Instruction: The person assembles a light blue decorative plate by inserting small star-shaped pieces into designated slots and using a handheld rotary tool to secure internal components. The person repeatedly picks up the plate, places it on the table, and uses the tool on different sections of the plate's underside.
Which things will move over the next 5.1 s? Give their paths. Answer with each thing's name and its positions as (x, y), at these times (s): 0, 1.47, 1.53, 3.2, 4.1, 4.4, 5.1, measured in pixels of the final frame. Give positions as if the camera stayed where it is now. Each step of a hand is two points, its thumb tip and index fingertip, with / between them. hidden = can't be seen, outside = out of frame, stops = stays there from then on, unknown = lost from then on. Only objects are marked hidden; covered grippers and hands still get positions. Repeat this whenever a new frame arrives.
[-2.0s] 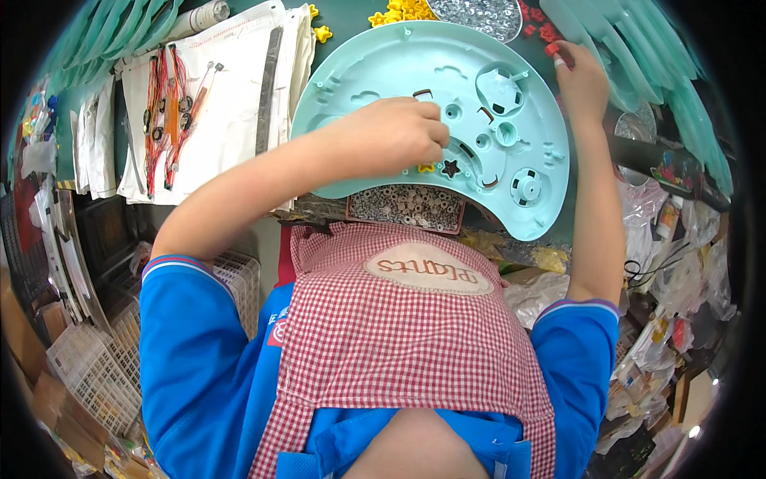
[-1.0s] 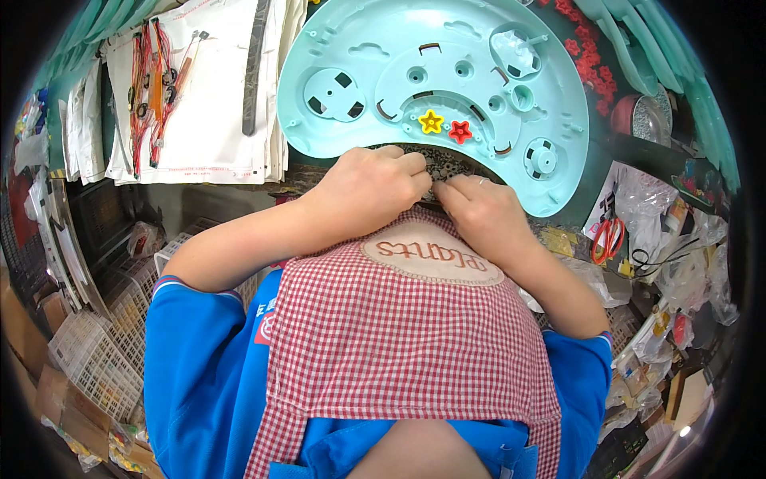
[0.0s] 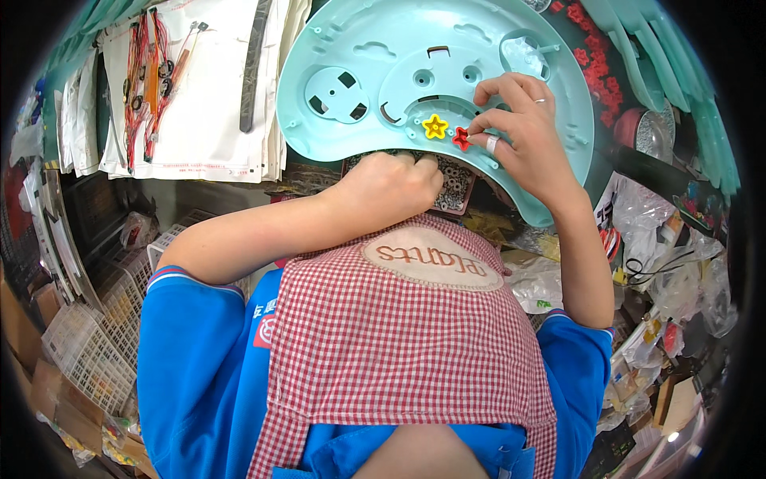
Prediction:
black electric screwdriver: (668, 182) (668, 188) (667, 184) (642, 246) (570, 249) (553, 248) (637, 229)
orange circuit board with wires: (151, 84) (151, 84) (151, 84) outside outside (444, 71) (482, 97)
left hand: (411, 187)/(410, 184) (404, 91)/(414, 76) (352, 49)/(359, 33) unknown
right hand: (479, 137)/(479, 129) (677, 214)/(684, 207) (664, 188)/(660, 165) (636, 279)/(628, 157) (546, 244)/(549, 128) (533, 248)/(544, 129) (647, 298)/(664, 134)

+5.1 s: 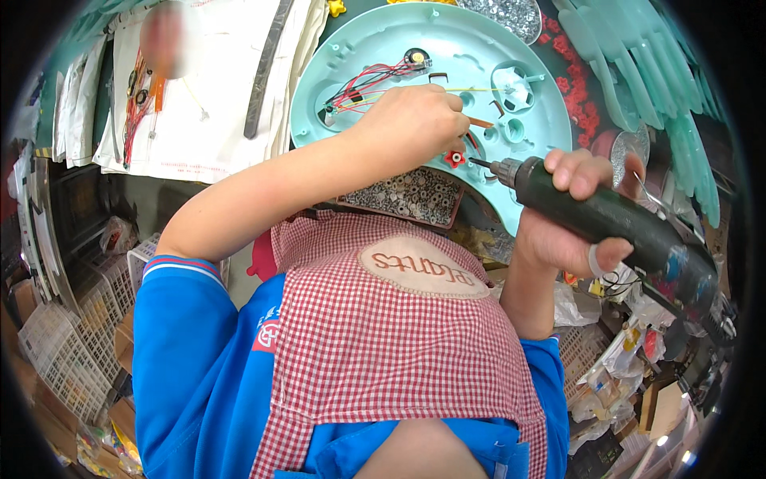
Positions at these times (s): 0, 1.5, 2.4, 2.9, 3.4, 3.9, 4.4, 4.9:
black electric screwdriver: (610, 224) (623, 231) (588, 163) (605, 183) (614, 201) (586, 193) (544, 230) (581, 239)
orange circuit board with wires: (473, 121) (462, 158) (450, 158) (451, 156) (460, 163) (452, 158) (446, 156) (436, 151)
left hand: (452, 146)/(452, 135) (452, 157)/(453, 149) (427, 143)/(424, 137) (446, 152)/(448, 140) (443, 165)/(450, 154) (425, 144)/(421, 139) (424, 143)/(426, 138) (420, 211)/(429, 194)
right hand: (624, 286)/(634, 148) (631, 277)/(641, 167) (562, 162)/(560, 77) (629, 257)/(619, 103) (646, 282)/(635, 119) (571, 210)/(558, 99) (532, 291)/(528, 144) (605, 322)/(608, 162)

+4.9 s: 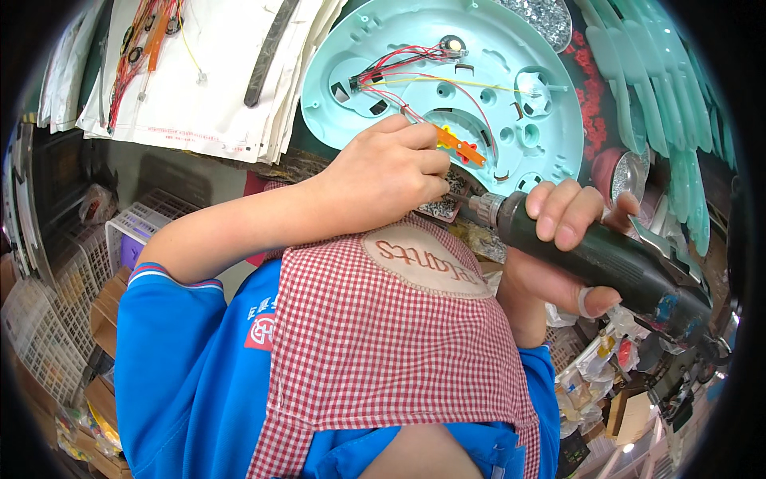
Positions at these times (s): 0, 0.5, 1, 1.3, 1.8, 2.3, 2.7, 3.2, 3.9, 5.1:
light blue plastic plate: (452, 91) (452, 91) (452, 91) (452, 91) (452, 91) (478, 65) (471, 73) stops
black electric screwdriver: (598, 257) (613, 219) (589, 165) (657, 119) (669, 106) (660, 168) (647, 235) (644, 230) (651, 253) (653, 233)
orange circuit board with wires: (460, 146) (460, 146) (460, 146) (460, 146) (461, 144) (463, 149) (466, 154) (476, 157) (484, 153) (499, 159)
left hand: (426, 203)/(437, 186) (423, 167)/(432, 130) (415, 154)/(427, 123) (432, 52)/(442, 39) (426, 69)/(434, 54) (487, 134)/(499, 119) (512, 140)/(518, 131) (516, 141)/(522, 129) (538, 155)/(544, 142) (516, 152)/(530, 142)
right hand: (610, 338)/(635, 190) (627, 298)/(629, 126) (589, 219)/(574, 59) (696, 153)/(675, 63) (683, 105)/(673, 63) (688, 230)/(699, 149) (652, 274)/(673, 194) (647, 267)/(666, 186) (648, 309)/(683, 216) (658, 279)/(676, 172)

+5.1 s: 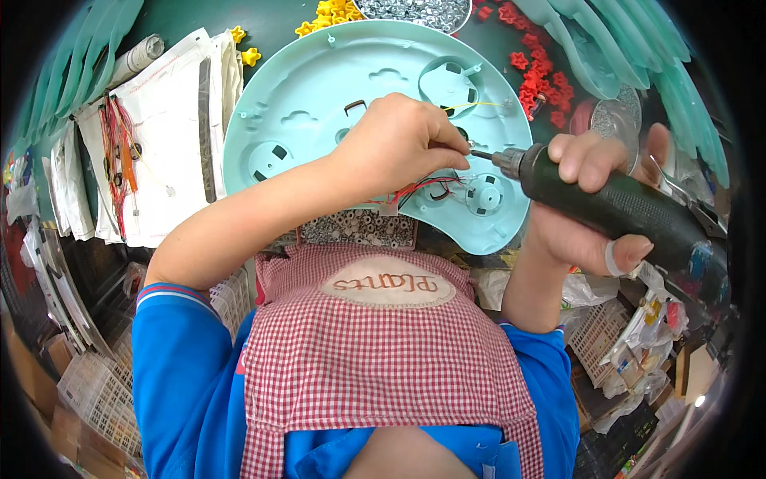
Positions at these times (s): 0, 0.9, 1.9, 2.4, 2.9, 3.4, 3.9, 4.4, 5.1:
black electric screwdriver: (622, 213) (609, 225) (606, 225) (604, 221) (607, 207) (585, 179) (638, 210) (632, 178) (632, 178)
orange circuit board with wires: (405, 190) (405, 190) (405, 190) (405, 190) (405, 190) (405, 190) (405, 190) (370, 189) (353, 192)
left hand: (449, 161)/(463, 143) (440, 160)/(457, 138) (434, 170)/(441, 156) (430, 164)/(449, 139) (433, 164)/(443, 125) (421, 159)/(426, 134) (384, 163)/(383, 157) (325, 167)/(319, 161) (361, 159)/(344, 145)
right hand: (636, 278)/(642, 111) (630, 333)/(663, 140) (631, 319)/(654, 136) (630, 329)/(649, 122) (622, 303)/(628, 98) (568, 194)/(552, 55) (634, 201)/(647, 193) (464, 173)/(463, 165) (375, 140)/(368, 128)

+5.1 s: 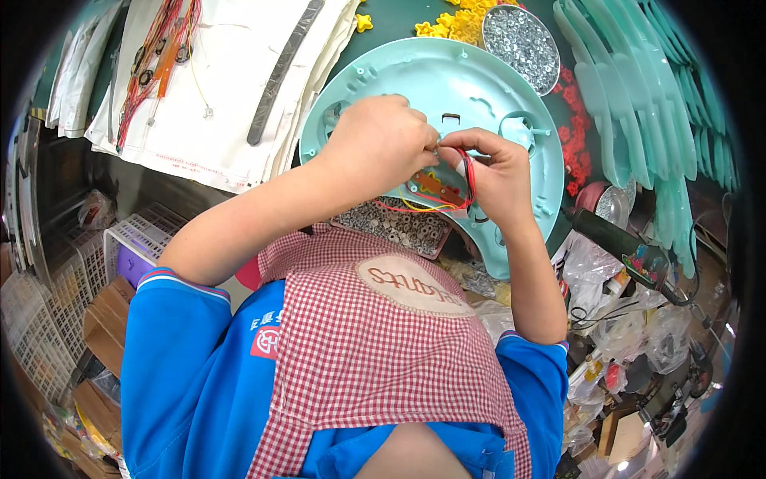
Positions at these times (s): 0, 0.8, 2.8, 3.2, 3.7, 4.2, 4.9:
light blue plastic plate: (443, 129) (443, 129) outside outside outside outside hidden
light blue plastic plate: hidden hidden (661, 69) (684, 81) (426, 137) (456, 138) (456, 138)
yellow star button: hidden hidden hidden hidden outside (423, 197) (437, 184)
red star button: hidden hidden hidden hidden hidden (558, 131) (440, 197)
orange circuit board with wires: (439, 189) (437, 188) outside outside outside outside hidden
left hand: (431, 163)/(417, 144) (420, 208)/(434, 141) outside outside outside (397, 187)/(427, 192) (386, 108)/(405, 99)
right hand: (447, 152)/(446, 139) (492, 157)/(477, 137) (679, 138)/(689, 132) (688, 139)/(697, 137) (470, 263)/(477, 247) (561, 136)/(562, 127) (452, 201)/(445, 196)

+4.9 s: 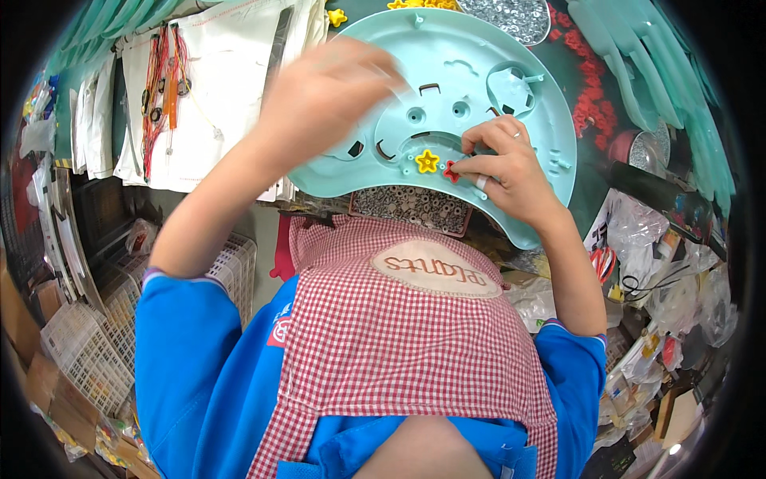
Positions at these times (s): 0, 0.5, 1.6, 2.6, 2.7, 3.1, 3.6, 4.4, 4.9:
black electric screwdriver: (664, 200) (664, 200) (664, 200) (664, 200) (664, 200) (664, 200) (664, 200) (614, 262) (547, 244)
red star button: (452, 171) (469, 168) stops
orange circuit board with wires: (172, 108) (172, 108) (172, 108) (172, 108) (172, 108) (172, 108) (153, 113) (342, 35) (446, 118)
left hand: (369, 93)/(384, 80) (392, 183)/(407, 172) (440, 137)/(440, 136) (435, 154)/(441, 144) (423, 162)/(430, 148) (218, 110)/(211, 104) (134, 105)/(133, 101) outside (424, 131)/(439, 126)
right hand: (468, 174)/(459, 169) (472, 190)/(464, 174) (458, 226)/(445, 212) (488, 168)/(489, 161) (489, 168)/(489, 161) (492, 170)/(492, 161) (636, 222)/(654, 219) (606, 314)/(612, 183) (504, 266)/(530, 153)

